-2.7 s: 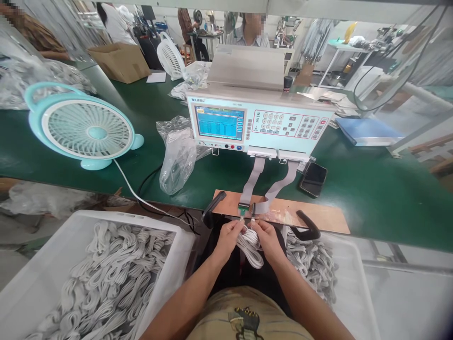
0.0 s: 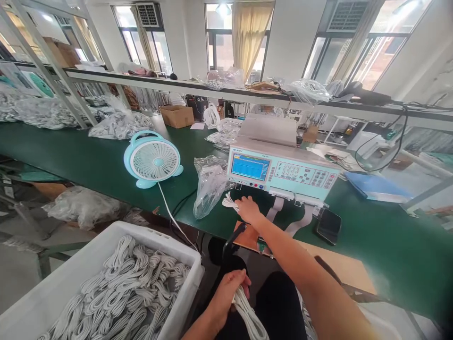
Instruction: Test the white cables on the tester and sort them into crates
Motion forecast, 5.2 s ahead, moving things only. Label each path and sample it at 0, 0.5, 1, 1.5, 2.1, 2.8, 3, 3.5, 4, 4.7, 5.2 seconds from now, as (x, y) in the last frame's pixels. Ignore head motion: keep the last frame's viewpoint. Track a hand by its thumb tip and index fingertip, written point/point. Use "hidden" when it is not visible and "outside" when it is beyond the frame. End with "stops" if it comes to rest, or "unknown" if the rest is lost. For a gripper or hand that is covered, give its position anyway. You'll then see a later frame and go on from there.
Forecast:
coiled white cable: (248, 314) (238, 282) (266, 297) (271, 313) (268, 304) (269, 280) (271, 279) (269, 276) (269, 275) (265, 275) (268, 278)
left hand: (246, 268)/(250, 285) (235, 260)/(242, 272) (271, 297)/(269, 290) (269, 299)/(269, 303) (272, 288)/(271, 296) (264, 269)/(263, 279) (263, 266)/(262, 278) (265, 261)/(263, 269) (264, 258)/(265, 266) (168, 257)/(172, 260) (157, 264)/(167, 263)
right hand: (239, 208)/(237, 202) (239, 286)/(239, 282) (270, 299)/(271, 299) (273, 301)/(273, 301) (270, 292)/(274, 296) (273, 263)/(267, 264) (273, 261)/(267, 262) (272, 258)/(267, 261) (272, 258)/(266, 259) (269, 259)/(269, 259) (271, 259)/(269, 265)

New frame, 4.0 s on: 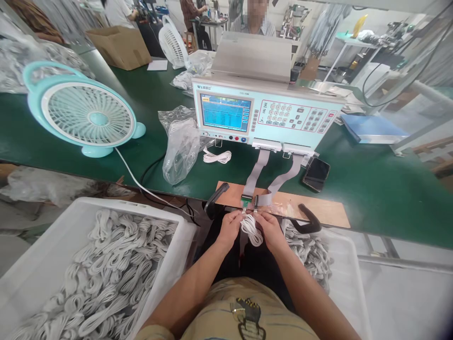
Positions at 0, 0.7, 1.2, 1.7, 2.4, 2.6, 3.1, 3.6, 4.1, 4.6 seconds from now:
coiled white cable: (251, 229) (248, 228) (250, 232) (249, 229) (253, 238) (285, 254) hidden hidden hidden hidden
coiled white cable: hidden hidden hidden (95, 246) (240, 250) (241, 253) (248, 291) (248, 288) (256, 235) (254, 231)
left hand: (246, 214)/(248, 221) (139, 227)/(147, 229) (138, 232)/(149, 229) (103, 228)/(99, 219) (250, 221)/(249, 226) (244, 229)/(245, 228) (264, 247)/(269, 257) (249, 281)/(248, 271) (249, 232)/(252, 229) (249, 223)/(249, 224)
right hand: (254, 213)/(249, 215) (252, 215)/(253, 214) (252, 215)/(252, 219) (254, 212)/(250, 217) (256, 220)/(257, 229) (281, 238)/(282, 243) (247, 283)/(248, 286) (254, 278)/(252, 279) (256, 217)/(253, 223) (255, 216)/(252, 221)

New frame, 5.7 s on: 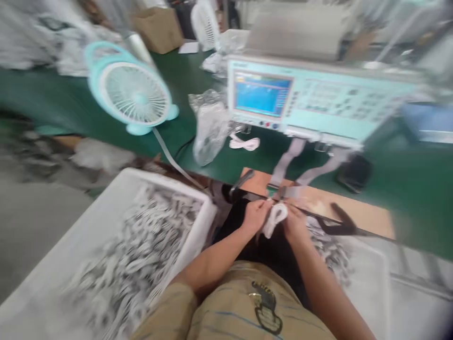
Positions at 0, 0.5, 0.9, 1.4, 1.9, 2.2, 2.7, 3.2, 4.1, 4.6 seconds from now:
coiled white cable: (275, 218) (275, 219) (275, 219) (274, 220) (295, 250) hidden hidden hidden hidden hidden
coiled white cable: hidden hidden (139, 244) (256, 230) (263, 242) (269, 242) (269, 243) (279, 224) (280, 220) (278, 218)

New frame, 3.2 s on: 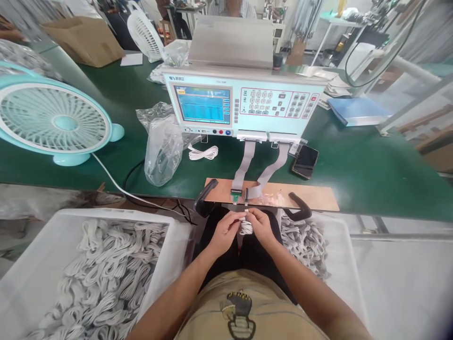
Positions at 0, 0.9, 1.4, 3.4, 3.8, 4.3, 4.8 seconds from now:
coiled white cable: (246, 227) (245, 223) (243, 222) (241, 222) (242, 222) (274, 246) hidden
coiled white cable: hidden hidden hidden (108, 277) (220, 221) (231, 236) (243, 252)
left hand: (241, 223)/(247, 216) (236, 214)/(238, 213) (236, 209)/(236, 216) (118, 256)/(117, 261) (226, 214)/(225, 218) (233, 222)/(234, 226) (250, 231)/(252, 239)
right hand: (248, 213)/(246, 218) (246, 207)/(244, 210) (246, 207)/(244, 209) (243, 208)/(242, 209) (244, 206)/(242, 209) (265, 230)/(271, 238) (245, 259)/(237, 259)

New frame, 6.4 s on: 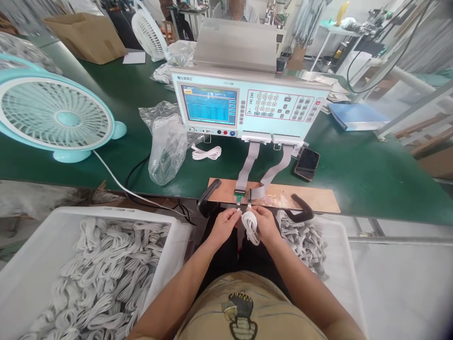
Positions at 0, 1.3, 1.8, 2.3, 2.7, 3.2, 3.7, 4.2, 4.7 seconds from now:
coiled white cable: hidden hidden hidden (167, 259) (234, 238) (246, 249) (247, 235) (248, 224) (250, 224)
left hand: (241, 212)/(243, 219) (229, 211)/(235, 217) (147, 286)/(144, 285) (171, 230)/(177, 227) (243, 204)/(243, 213) (247, 224)/(249, 224) (246, 226)/(249, 221) (241, 221)/(245, 218) (242, 213)/(241, 221)
right hand: (249, 208)/(249, 213) (246, 210)/(248, 210) (245, 209)/(247, 208) (248, 207)/(245, 209) (248, 208)/(247, 213) (285, 232)/(285, 231) (251, 223)/(250, 228) (251, 210)/(249, 214) (249, 207)/(248, 210)

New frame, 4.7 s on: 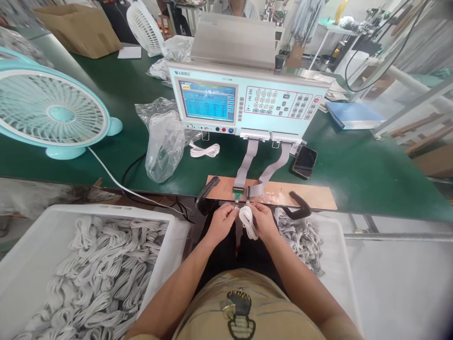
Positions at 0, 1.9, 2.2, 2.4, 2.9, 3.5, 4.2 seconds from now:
coiled white cable: (248, 221) hidden (243, 221) (246, 220) (262, 238) hidden hidden
coiled white cable: hidden hidden hidden (194, 241) (237, 245) (245, 234) (246, 226)

